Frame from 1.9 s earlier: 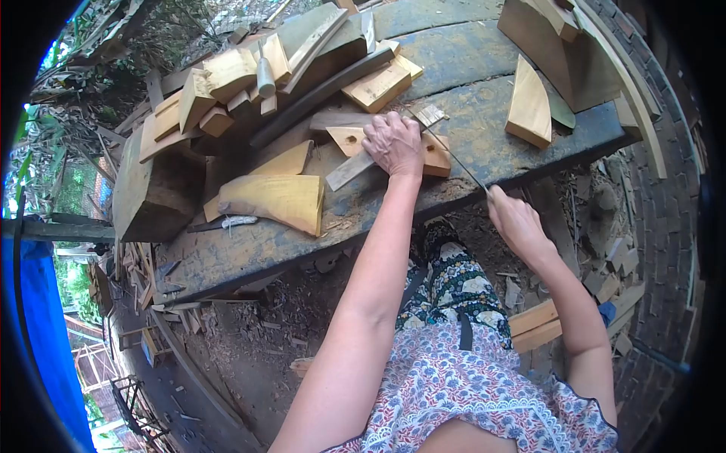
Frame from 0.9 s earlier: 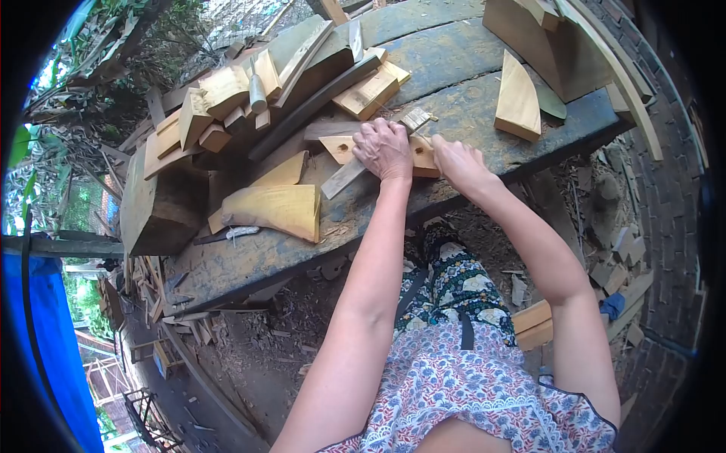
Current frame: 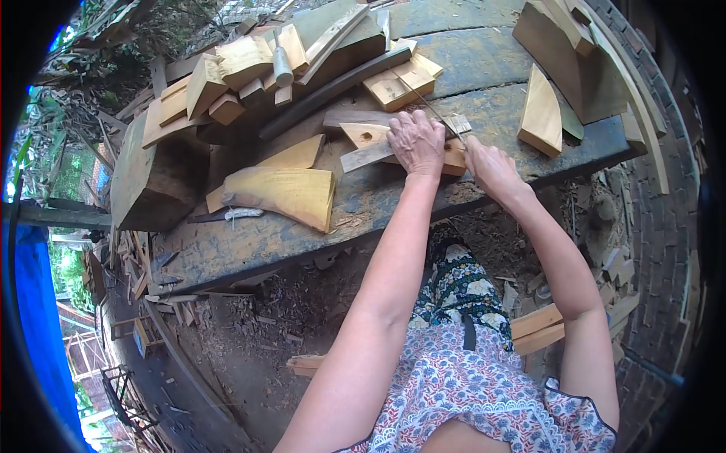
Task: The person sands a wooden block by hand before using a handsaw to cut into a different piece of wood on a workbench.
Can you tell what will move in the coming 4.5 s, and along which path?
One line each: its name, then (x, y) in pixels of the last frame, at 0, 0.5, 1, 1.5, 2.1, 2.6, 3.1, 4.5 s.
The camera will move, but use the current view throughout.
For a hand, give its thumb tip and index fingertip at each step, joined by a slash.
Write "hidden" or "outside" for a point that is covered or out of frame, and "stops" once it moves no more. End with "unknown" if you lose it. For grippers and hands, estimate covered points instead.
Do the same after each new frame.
narrow-bladed handsaw: (440, 119) (442, 118) (490, 176) (479, 166) (471, 157) (452, 132) (446, 125) (451, 134)
right hand: (470, 152)/(475, 151) (470, 151)/(477, 153) (522, 229)/(527, 228) (511, 216)/(516, 216) (504, 209)/(508, 208) (481, 172)/(484, 170) (477, 163)/(480, 163) (482, 176)/(487, 174)

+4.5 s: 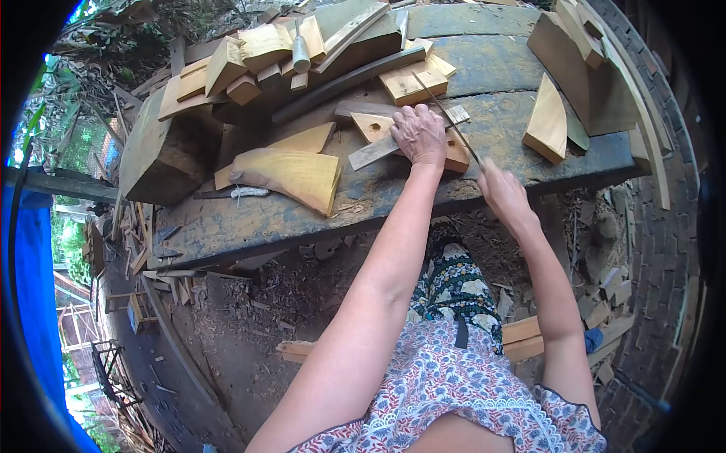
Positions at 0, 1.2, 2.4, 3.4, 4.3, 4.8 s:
narrow-bladed handsaw: (456, 130) (454, 129) (468, 150) (457, 133) (477, 167) (470, 155)
right hand: (483, 173)/(489, 172) (476, 169)/(482, 170) (492, 197)/(498, 198) (482, 181)/(488, 183) (501, 223)/(507, 221) (494, 205)/(501, 205)

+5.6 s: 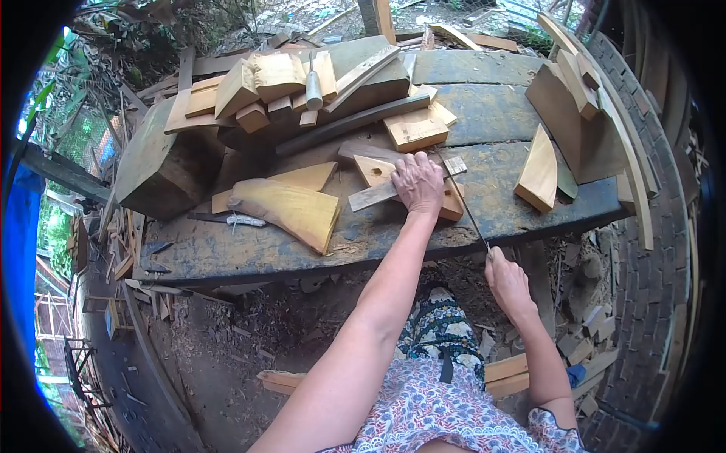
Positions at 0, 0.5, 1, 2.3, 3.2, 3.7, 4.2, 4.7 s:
narrow-bladed handsaw: (468, 212) (467, 209) (451, 177) (472, 212) (461, 193) (478, 225) (473, 218) (458, 186)
right hand: (490, 261)/(495, 262) (488, 254)/(495, 254) (469, 212)/(475, 211) (493, 265)/(497, 265) (480, 237)/(484, 236) (497, 277)/(499, 277) (491, 270)/(495, 270) (476, 229)/(480, 227)

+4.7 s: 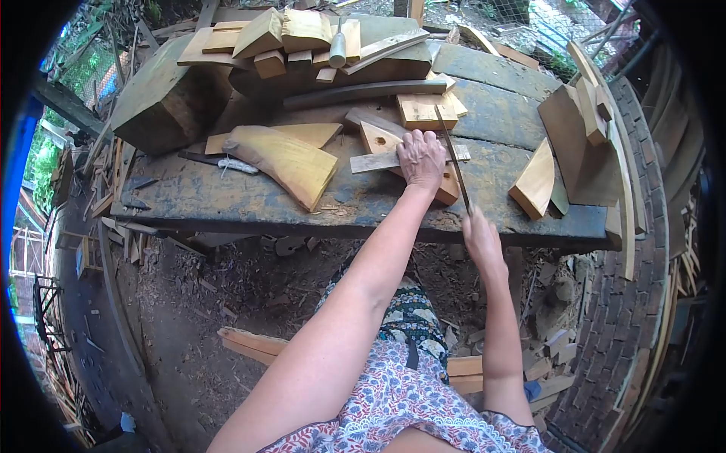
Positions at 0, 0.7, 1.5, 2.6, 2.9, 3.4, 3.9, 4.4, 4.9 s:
narrow-bladed handsaw: (458, 172) (462, 188) (467, 207) (461, 186) (458, 177) (467, 208) (464, 200) (454, 164) (455, 164)
right hand: (468, 216)/(472, 216) (473, 237)/(477, 238) (475, 260)/(478, 261) (470, 239)/(473, 241) (470, 226)/(473, 227) (475, 261)/(478, 261) (472, 254)/(476, 255) (464, 208)/(469, 210) (467, 207)/(471, 209)

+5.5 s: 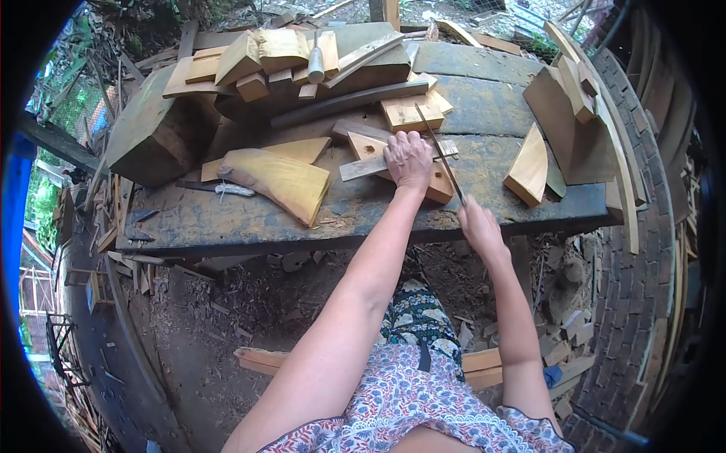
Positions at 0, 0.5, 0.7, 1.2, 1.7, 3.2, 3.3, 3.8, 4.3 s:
narrow-bladed handsaw: (447, 168) (461, 199) (441, 155) (455, 190) (462, 207) (454, 185) (441, 158) (460, 197) (453, 188)
right hand: (462, 207)/(468, 208) (478, 250)/(482, 249) (457, 193)/(462, 193) (472, 235)/(478, 235) (477, 261)/(482, 261) (471, 228)/(477, 229) (460, 198)/(465, 200) (480, 251)/(487, 251) (470, 237)/(476, 238)

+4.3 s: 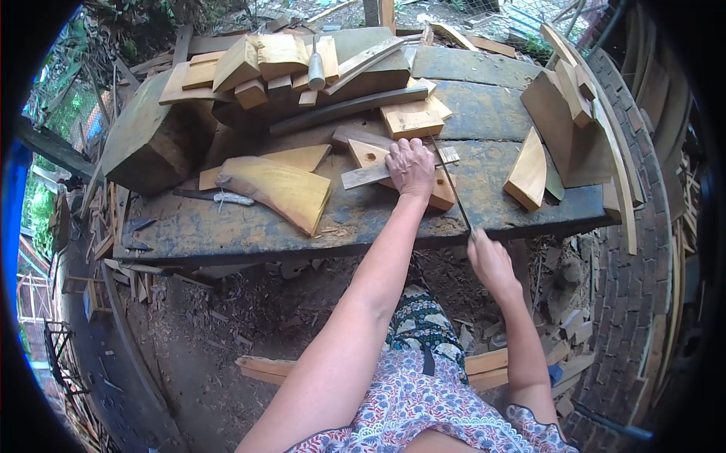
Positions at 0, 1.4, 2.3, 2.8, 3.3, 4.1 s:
narrow-bladed handsaw: (455, 195) (458, 194) (458, 194) (459, 194) (449, 173) (456, 190)
right hand: (472, 244)/(478, 244) (478, 245)/(483, 246) (480, 241)/(486, 241) (479, 243)/(485, 245) (467, 213)/(473, 213) (476, 238)/(482, 237)

